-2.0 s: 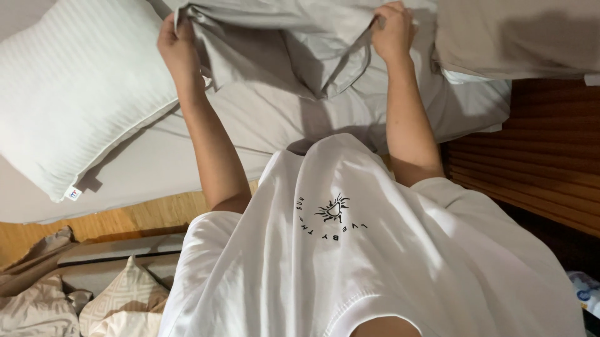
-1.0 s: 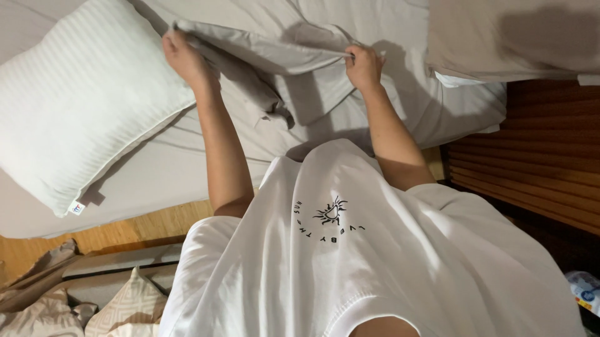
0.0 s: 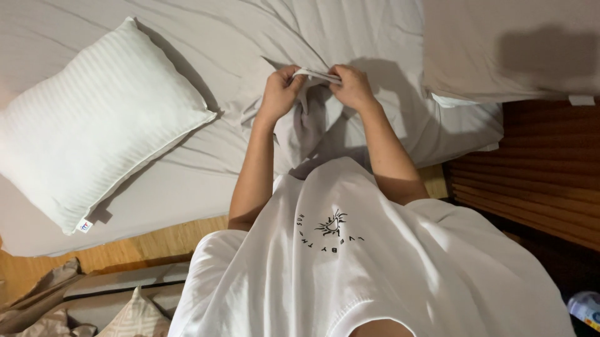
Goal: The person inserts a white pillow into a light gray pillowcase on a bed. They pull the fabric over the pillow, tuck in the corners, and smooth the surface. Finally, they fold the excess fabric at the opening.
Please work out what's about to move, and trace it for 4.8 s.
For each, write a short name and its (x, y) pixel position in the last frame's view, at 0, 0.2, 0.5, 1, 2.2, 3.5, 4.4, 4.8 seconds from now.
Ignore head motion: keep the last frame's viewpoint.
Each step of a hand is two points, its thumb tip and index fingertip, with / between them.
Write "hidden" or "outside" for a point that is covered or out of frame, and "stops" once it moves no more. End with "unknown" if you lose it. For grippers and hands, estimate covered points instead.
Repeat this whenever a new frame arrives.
light gray pillowcase: (305, 112) (308, 111) (309, 120) (305, 118) (324, 97) (332, 78) (365, 64) (350, 78)
left hand: (303, 75)/(307, 80) (305, 80)/(304, 80) (325, 96)/(316, 86) (315, 96)/(314, 90) (313, 52)/(301, 36) (362, 3)/outside (349, 8)/outside (354, 31)/(356, 31)
right hand: (333, 84)/(330, 77) (338, 79)/(330, 71) (327, 83)/(320, 68) (320, 90)/(315, 79) (363, 34)/(366, 41) outside outside (401, 12)/outside

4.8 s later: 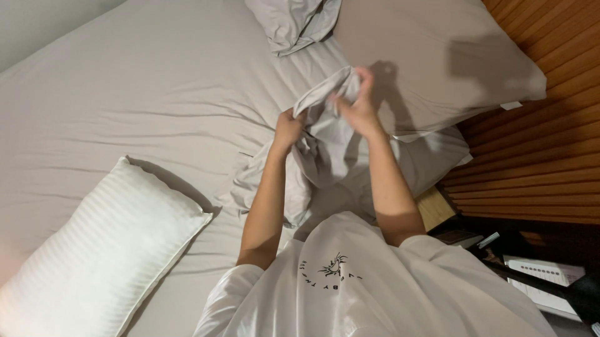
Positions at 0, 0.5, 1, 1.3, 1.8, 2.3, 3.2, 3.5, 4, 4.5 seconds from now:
light gray pillowcase: (314, 150) (320, 149) (315, 149) (316, 145) (316, 108) (288, 102) (319, 148) (325, 141) (339, 131) (336, 115)
left hand: (305, 113)/(306, 113) (306, 131)/(301, 126) (298, 114)/(304, 114) (313, 110)/(312, 98) (260, 92)/(265, 91) (210, 76)/(216, 72) (319, 119)/(321, 120) (313, 105)/(319, 109) (342, 112)/(334, 96) (303, 108)/(303, 106)
right hand: (333, 94)/(360, 70) (360, 90)/(357, 84) (322, 134)/(337, 103) (346, 95)/(344, 88) (382, 41)/(379, 51) (370, 69)/(371, 77) (338, 94)/(344, 95) (333, 128)/(341, 102) (369, 95)/(373, 93) (378, 93)/(393, 69)

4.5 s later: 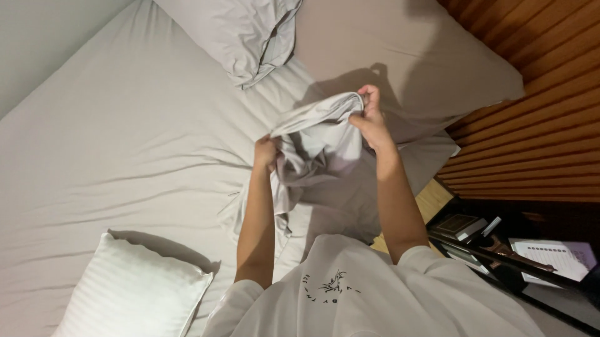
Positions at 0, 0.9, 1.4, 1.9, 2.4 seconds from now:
light gray pillowcase: (314, 145) (313, 113) (296, 121) (317, 103) (286, 86)
left hand: (279, 140)/(279, 137) (267, 121)/(261, 106) (263, 88)/(286, 91) (275, 100)/(267, 95) (224, 87)/(235, 73)
right hand: (353, 121)/(363, 95) (390, 54)/(374, 55) (317, 103)/(327, 70) (328, 58)/(324, 52) (364, 72)/(362, 62)

